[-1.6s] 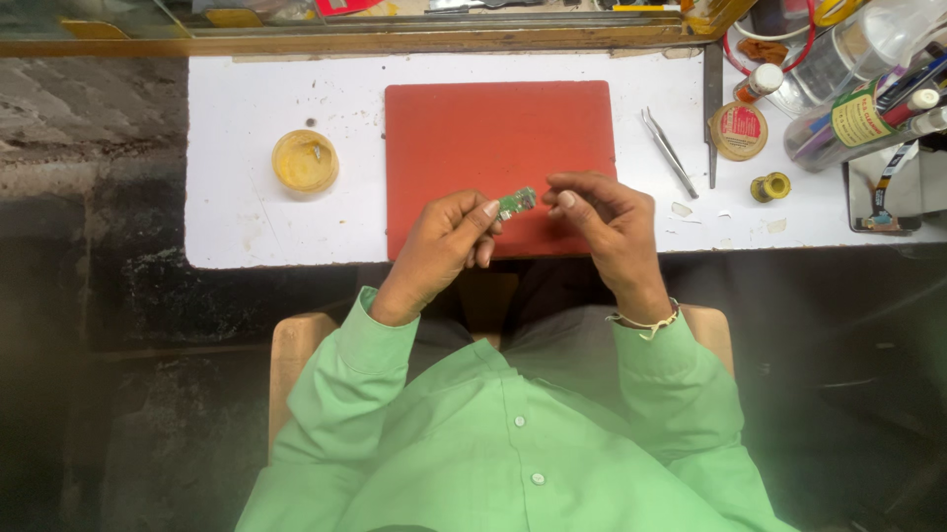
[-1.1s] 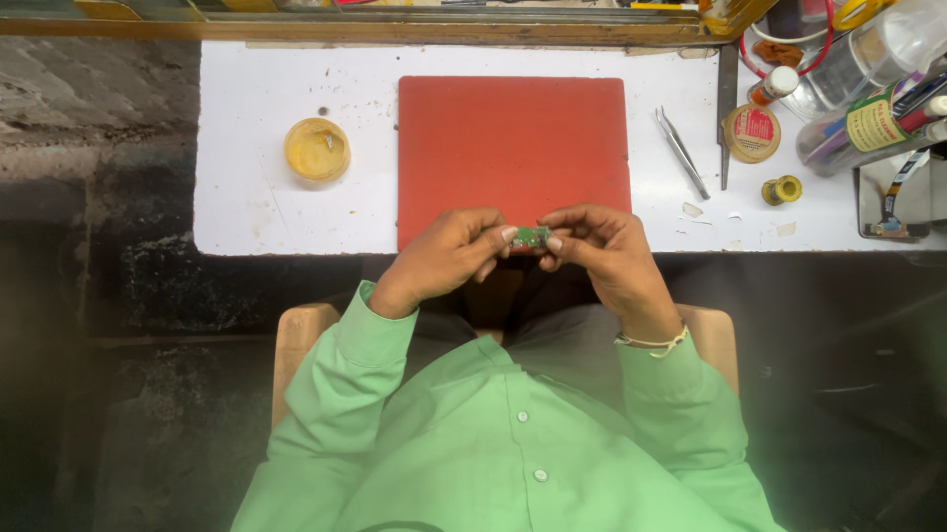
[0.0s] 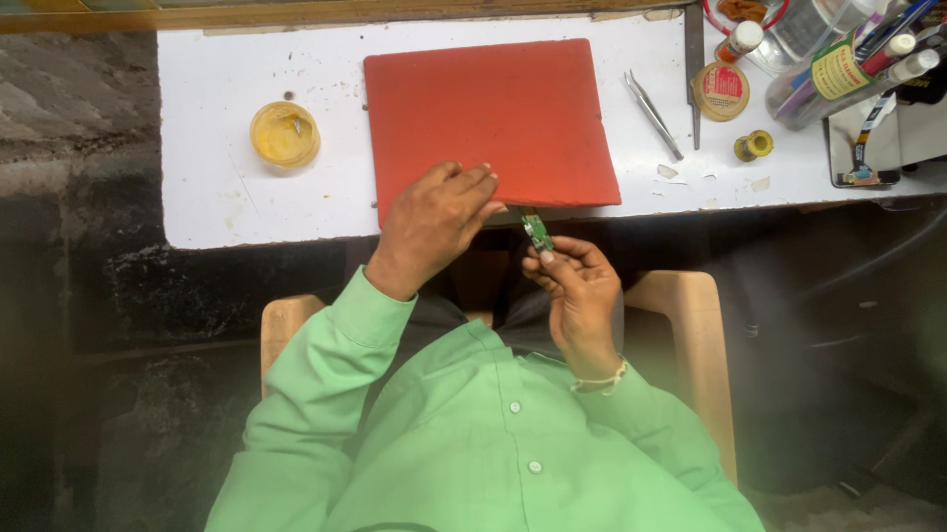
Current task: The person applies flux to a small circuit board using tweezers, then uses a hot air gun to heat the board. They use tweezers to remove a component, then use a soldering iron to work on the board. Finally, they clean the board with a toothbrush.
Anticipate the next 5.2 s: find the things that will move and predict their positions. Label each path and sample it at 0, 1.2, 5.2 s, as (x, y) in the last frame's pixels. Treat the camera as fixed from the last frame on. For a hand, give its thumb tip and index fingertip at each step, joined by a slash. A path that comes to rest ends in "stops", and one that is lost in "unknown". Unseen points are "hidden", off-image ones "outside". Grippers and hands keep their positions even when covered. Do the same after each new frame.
left hand: (498, 207)/(491, 178) (493, 229)/(494, 205) unknown
right hand: (550, 255)/(555, 243) (527, 252)/(540, 240) outside

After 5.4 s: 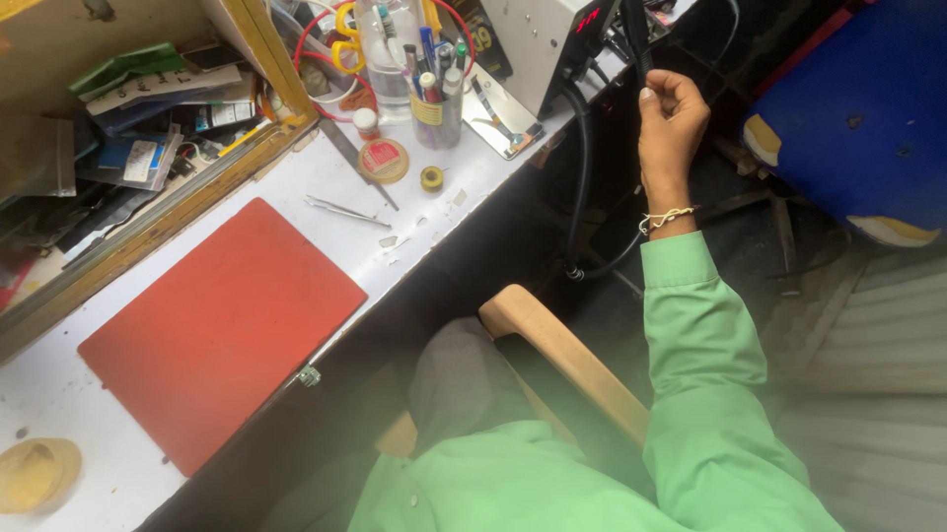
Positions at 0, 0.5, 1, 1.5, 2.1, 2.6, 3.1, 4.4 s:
black hot air gun with metal nozzle: (636, 30) (634, 12) (529, 117) (240, 409) hidden hidden hidden outside
right hand: (645, 87)/(648, 75) (623, 28)/outside outside (419, 357)/(380, 322) unknown

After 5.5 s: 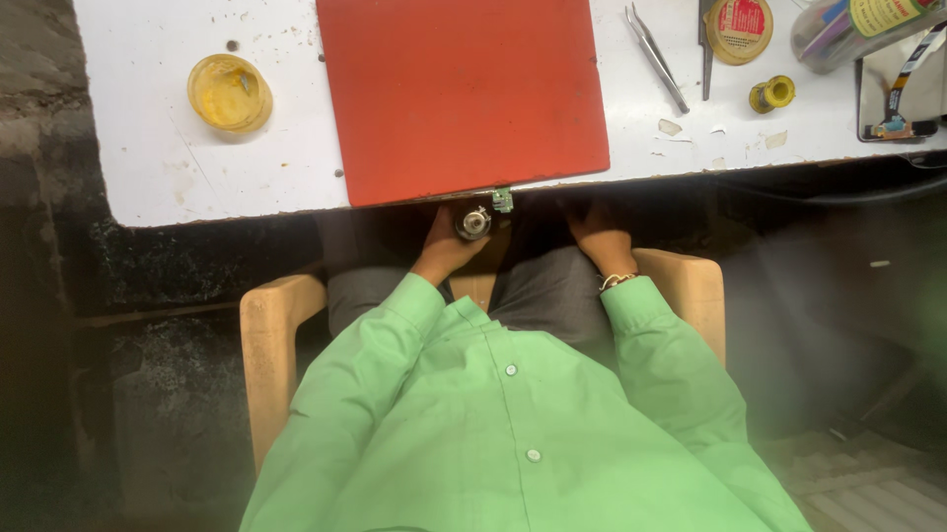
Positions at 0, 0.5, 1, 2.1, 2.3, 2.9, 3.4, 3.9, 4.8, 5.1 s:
black hot air gun with metal nozzle: (472, 223) (460, 234) (434, 237) (436, 240) (433, 239) (427, 236) (430, 235) (431, 236) (441, 232) (467, 228)
left hand: (493, 234)/(466, 192) (483, 240)/(455, 203) (471, 238)/(444, 201) (475, 236)/(451, 205) (473, 236)/(450, 205) (475, 231)/(468, 214) (474, 230)/(455, 205) (474, 231)/(463, 211) (480, 239)/(471, 212) (489, 234)/(470, 200)
right hand: (555, 197)/(584, 193) (537, 216)/(532, 221) (519, 206)/(514, 208) (575, 179)/(581, 182) (561, 183)/(574, 167) (570, 181)/(583, 163) (582, 173)/(607, 146) (579, 188)/(595, 156) (485, 231)/(508, 193) (500, 226)/(515, 193)

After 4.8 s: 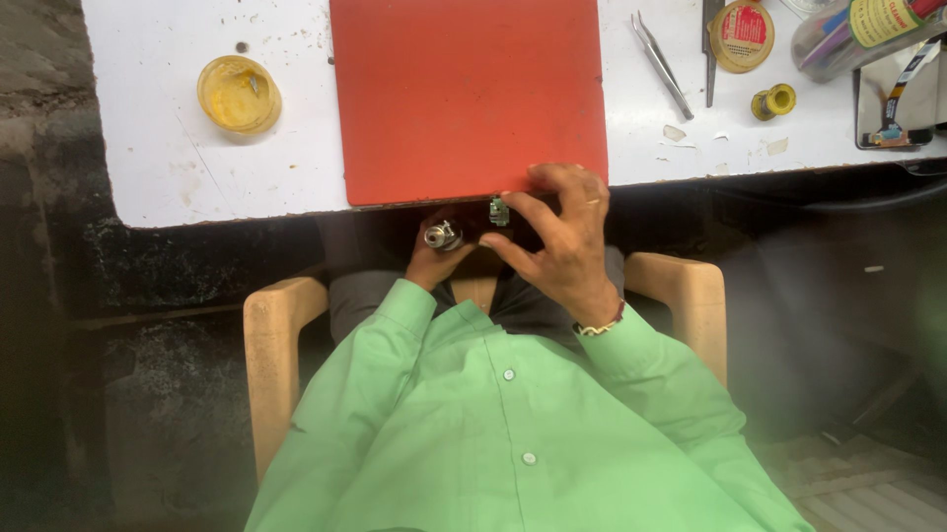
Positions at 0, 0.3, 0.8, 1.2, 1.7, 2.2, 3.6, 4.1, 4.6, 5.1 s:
black hot air gun with metal nozzle: (442, 235) (468, 231) (475, 217) (480, 216) (434, 228) (424, 229) (476, 223) (486, 221) stops
curved metal tweezers: (661, 66) (661, 66) (661, 66) (661, 66) (661, 66) (647, 62) (685, 223) (602, 248) (528, 291) (494, 316)
left hand: (481, 243)/(472, 216) (490, 238)/(471, 204) (481, 226)/(466, 189) (486, 225)/(472, 188) (462, 230)/(466, 205) (465, 231)/(460, 211) (494, 228)/(472, 191) (504, 227)/(493, 201) stops
right hand: (490, 234)/(513, 197) (505, 230)/(520, 197) (578, 244)/(590, 229) (593, 243)/(604, 227) (646, 123)/(662, 96) (637, 90)/(648, 62) (685, 233)/(685, 210) (613, 265)/(612, 239) (543, 306)/(529, 284) (506, 334)/(494, 317)

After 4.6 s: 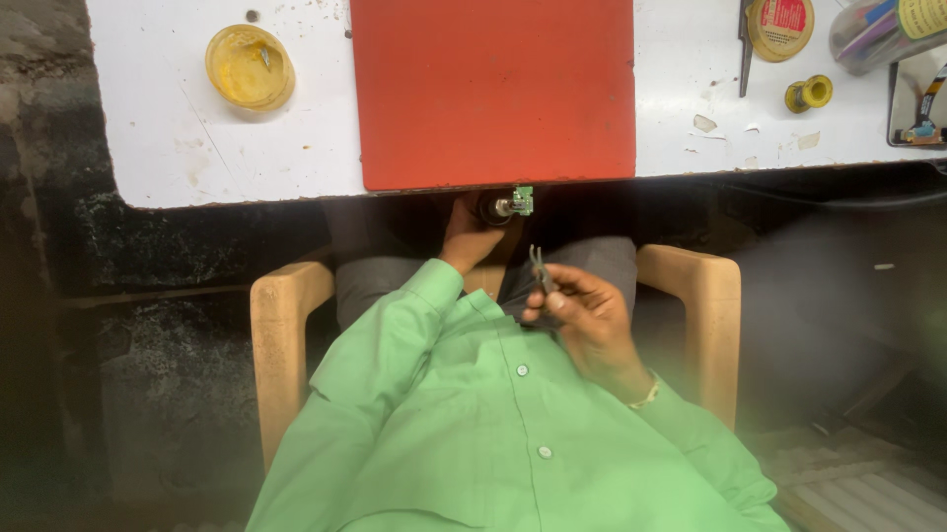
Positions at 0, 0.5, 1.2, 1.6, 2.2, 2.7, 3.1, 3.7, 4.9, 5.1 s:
curved metal tweezers: (545, 284) (510, 309) (507, 313) (504, 314) (500, 316) (498, 317) (497, 319) stops
left hand: (511, 220)/(508, 191) (513, 220)/(508, 193) (515, 216)/(496, 186) (515, 216)/(508, 187) (514, 219)/(506, 188) (518, 219)/(493, 180) (515, 213)/(506, 187) (511, 220)/(505, 187) (512, 214)/(493, 177) (516, 218)/(491, 180)
right hand: (558, 299)/(543, 275) (519, 327)/(507, 308) (515, 329)/(502, 312) (512, 330)/(499, 313) (509, 331)/(496, 314) (506, 333)/(493, 316) stops

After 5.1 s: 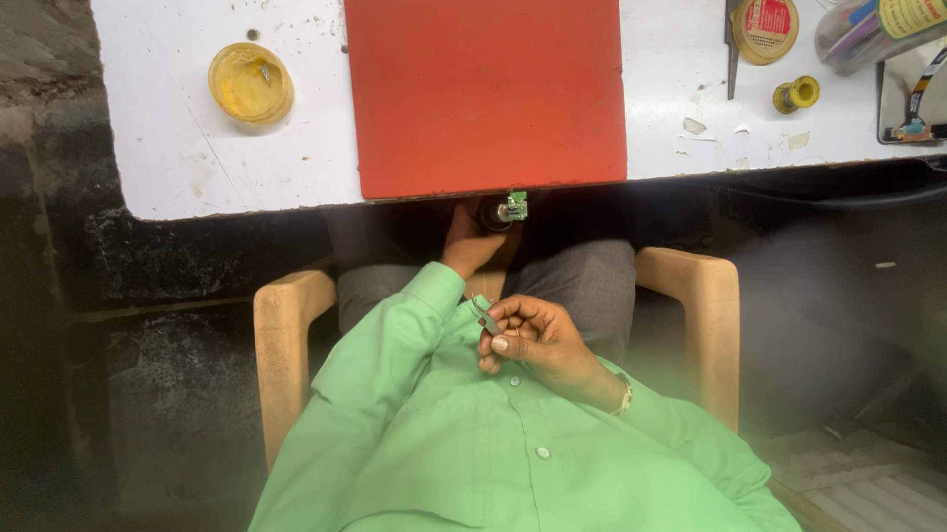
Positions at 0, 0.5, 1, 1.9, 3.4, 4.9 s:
curved metal tweezers: (490, 325) (490, 325) (490, 325) (503, 296) (495, 317) (494, 317)
right hand: (499, 340)/(488, 322) (499, 340)/(488, 322) (498, 340)/(488, 323) (505, 312)/(493, 297) (496, 327)/(486, 313) (497, 329)/(487, 313)

